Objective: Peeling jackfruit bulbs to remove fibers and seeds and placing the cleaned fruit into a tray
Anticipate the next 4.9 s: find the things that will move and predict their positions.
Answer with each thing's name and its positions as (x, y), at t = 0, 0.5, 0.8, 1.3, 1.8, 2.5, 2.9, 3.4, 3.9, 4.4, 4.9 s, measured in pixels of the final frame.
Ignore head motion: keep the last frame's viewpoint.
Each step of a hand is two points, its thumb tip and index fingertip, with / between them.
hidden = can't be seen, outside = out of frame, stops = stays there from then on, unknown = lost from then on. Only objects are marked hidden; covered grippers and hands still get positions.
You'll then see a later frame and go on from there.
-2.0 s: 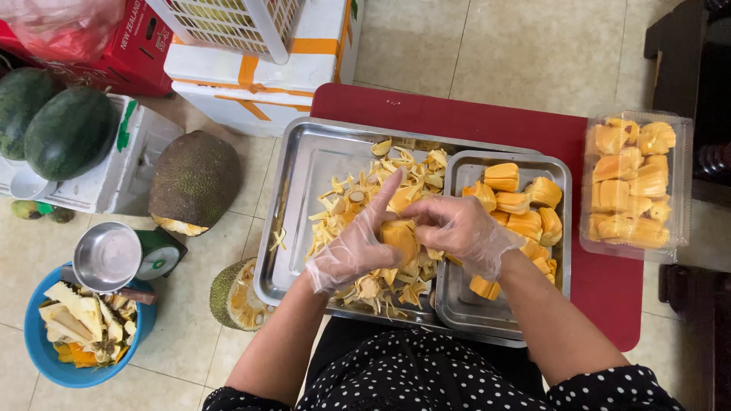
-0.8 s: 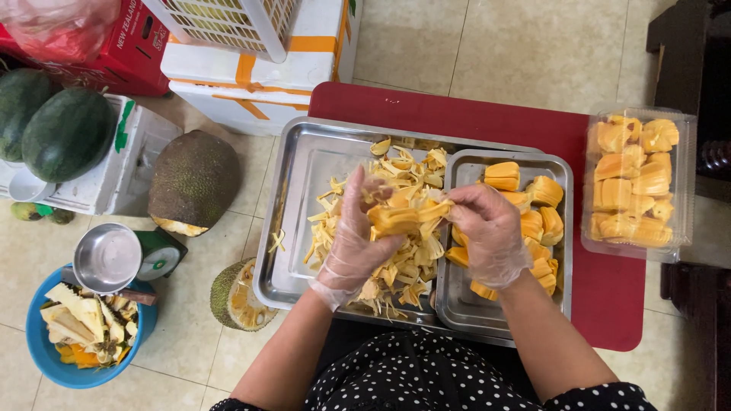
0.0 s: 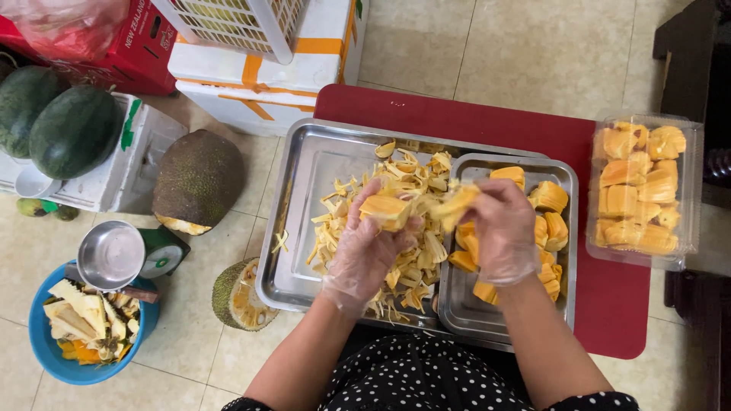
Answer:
yellow-orange jackfruit bulb: (385, 211) (392, 221) (392, 221) (392, 220) (387, 231) (391, 236) (393, 237) (383, 228) (385, 235) (396, 240) (402, 242)
left hand: (375, 221)/(377, 183) (406, 244)/(381, 186) (412, 249)/(384, 195) (415, 247)/(387, 197) (385, 256)/(385, 190) (384, 265)/(384, 185) (385, 267)/(384, 185) (383, 251)/(360, 167) (378, 256)/(362, 170) (391, 260)/(392, 180) (394, 257)/(396, 183)
right hand: (469, 198)/(476, 187) (416, 223)/(415, 216) (430, 217)/(425, 205) (423, 212)/(422, 216) (418, 219)/(415, 199) (405, 234)/(413, 240) (412, 228)/(413, 236) (421, 229)/(417, 228) (441, 224)/(437, 217) (410, 243)/(411, 240) (417, 235)/(418, 238)

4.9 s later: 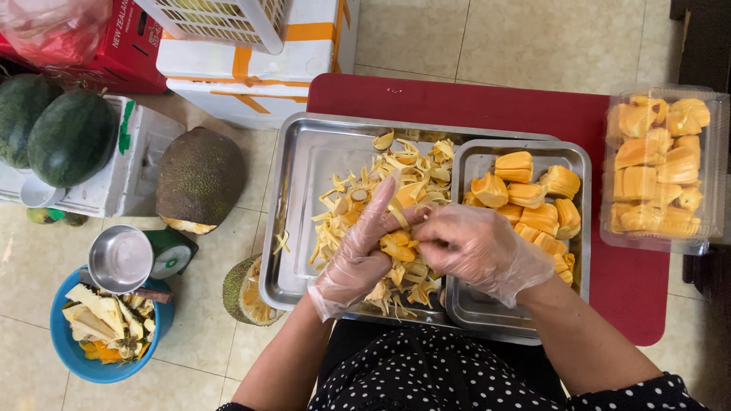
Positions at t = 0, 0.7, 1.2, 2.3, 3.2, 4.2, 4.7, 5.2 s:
yellow-orange jackfruit bulb: (399, 245) (393, 220) (373, 225) (383, 236) (512, 218) (492, 217) stops
left hand: (392, 260)/(389, 184) (409, 229)/(370, 172) (362, 220)/(364, 171) (373, 237)/(358, 200) (373, 231)/(363, 192) (353, 224)/(345, 194) (331, 233)/(308, 194) (370, 253)/(361, 238)
right hand: (414, 237)/(416, 240) (417, 220)/(416, 222) (461, 193)/(464, 187) (418, 282)/(413, 241) (495, 240)/(512, 210) (406, 278)/(403, 220) (372, 290)/(361, 257) (371, 306)/(366, 257)

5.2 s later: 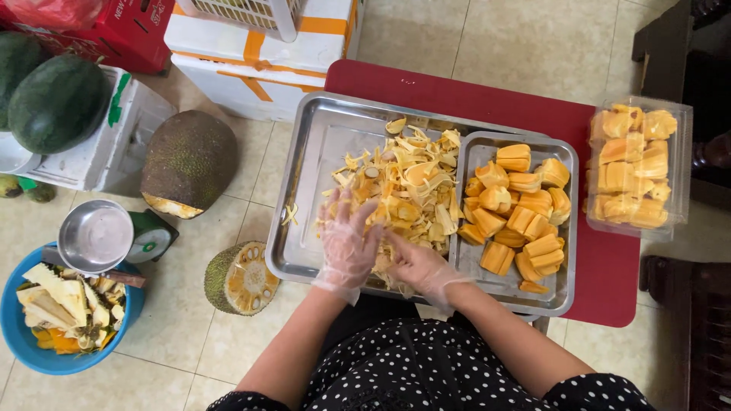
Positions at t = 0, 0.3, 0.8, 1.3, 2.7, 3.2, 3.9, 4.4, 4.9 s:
jackfruit bulb with pale fibers: (402, 210) (402, 210) (402, 210) (402, 210) (413, 195) (400, 179) (409, 175) (414, 185) (415, 186)
left hand: (387, 223)/(379, 208) (370, 240)/(367, 243) (343, 197)/(330, 165) (375, 199)/(377, 179) (397, 208)/(405, 173) (407, 202)/(397, 159) (423, 195)/(400, 162) (425, 203)/(405, 171) (424, 201)/(407, 169)
right hand: (385, 275)/(379, 231) (406, 255)/(397, 221) (436, 243)/(435, 233) (434, 199)/(448, 157) (426, 204)/(441, 168) (449, 189)/(448, 163) (438, 192)/(442, 166) (446, 194)/(437, 179) (437, 194)/(436, 184)

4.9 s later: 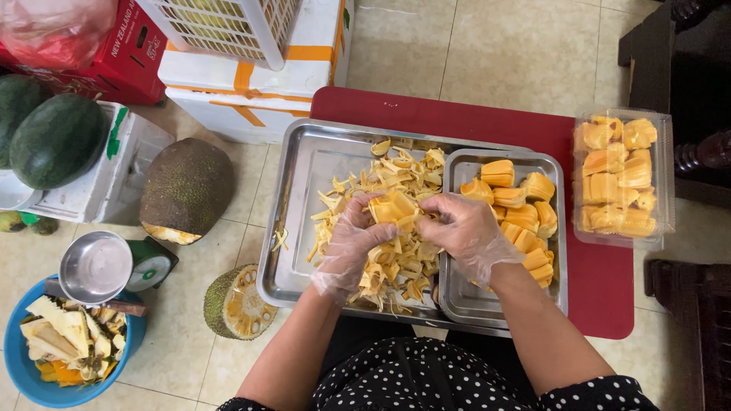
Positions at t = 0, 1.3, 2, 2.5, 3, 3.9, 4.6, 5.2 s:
jackfruit bulb with pale fibers: (393, 211) (400, 213) (402, 225) (407, 225) (394, 215) (397, 224) (407, 219) (419, 221)
left hand: (400, 227)/(385, 196) (398, 232)/(384, 196) (404, 248)/(397, 207) (413, 256)/(409, 207) (408, 225)/(385, 193) (408, 232)/(395, 207) (413, 229)/(408, 201) (424, 230)/(426, 212)
right hand: (414, 220)/(413, 209) (432, 218)/(429, 201) (419, 230)/(422, 218) (424, 224)/(429, 225) (442, 214)/(445, 212) (410, 224)/(419, 217) (422, 224)/(426, 214) (432, 230)/(436, 221)

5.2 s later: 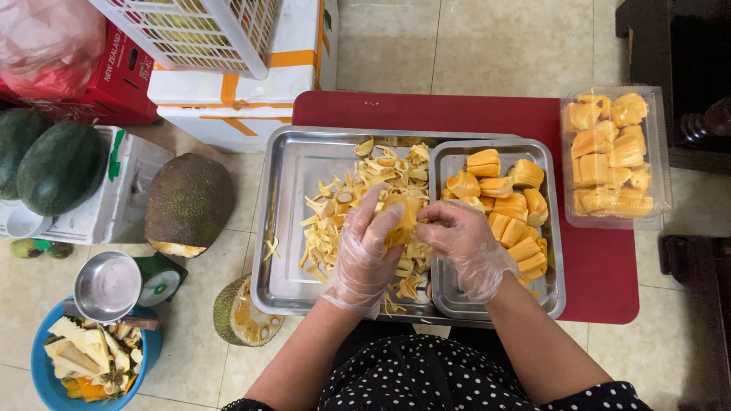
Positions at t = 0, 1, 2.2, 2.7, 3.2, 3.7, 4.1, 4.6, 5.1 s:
jackfruit bulb with pale fibers: (399, 219) (339, 213) (368, 217) (373, 221) (384, 219) (379, 215) (362, 214) (376, 222) (371, 219)
left hand: (403, 228)/(399, 211) (356, 226)/(324, 200) (390, 229)/(354, 200) (379, 229)/(363, 208) (384, 223)/(375, 205) (369, 213)/(381, 196) (351, 214)/(361, 198) (398, 245)/(374, 210) (384, 230)/(363, 207)
right hand: (408, 228)/(413, 219) (409, 232)/(416, 233) (418, 216)/(421, 191) (401, 240)/(395, 204) (413, 219)/(413, 210) (421, 207)/(419, 193) (423, 208)/(420, 189) (391, 222)/(396, 221) (412, 213)/(411, 202)

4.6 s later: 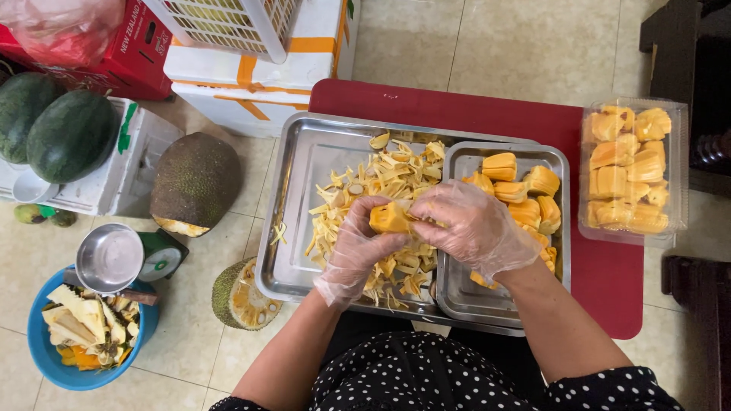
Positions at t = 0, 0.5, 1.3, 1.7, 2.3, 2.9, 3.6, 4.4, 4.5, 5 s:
jackfruit bulb with pale fibers: (392, 217) (387, 214) (388, 212) (361, 194) (367, 202) (377, 216) (399, 222) (375, 218) (374, 214) (383, 215)
left hand: (412, 242)/(390, 204) (399, 226)/(379, 200) (390, 217)/(389, 200) (355, 195)/(368, 182) (353, 198)/(359, 180) (367, 214)/(364, 181) (401, 222)/(387, 206) (363, 219)/(373, 199) (363, 217)/(365, 198) (380, 218)/(370, 199)
right hand: (408, 218)/(413, 217) (428, 211)/(428, 199) (419, 227)/(420, 215) (411, 218)/(420, 233) (378, 224)/(396, 218) (414, 213)/(417, 213) (417, 233)/(427, 237) (399, 238)/(403, 243) (398, 236)/(405, 231) (402, 227)/(412, 224)

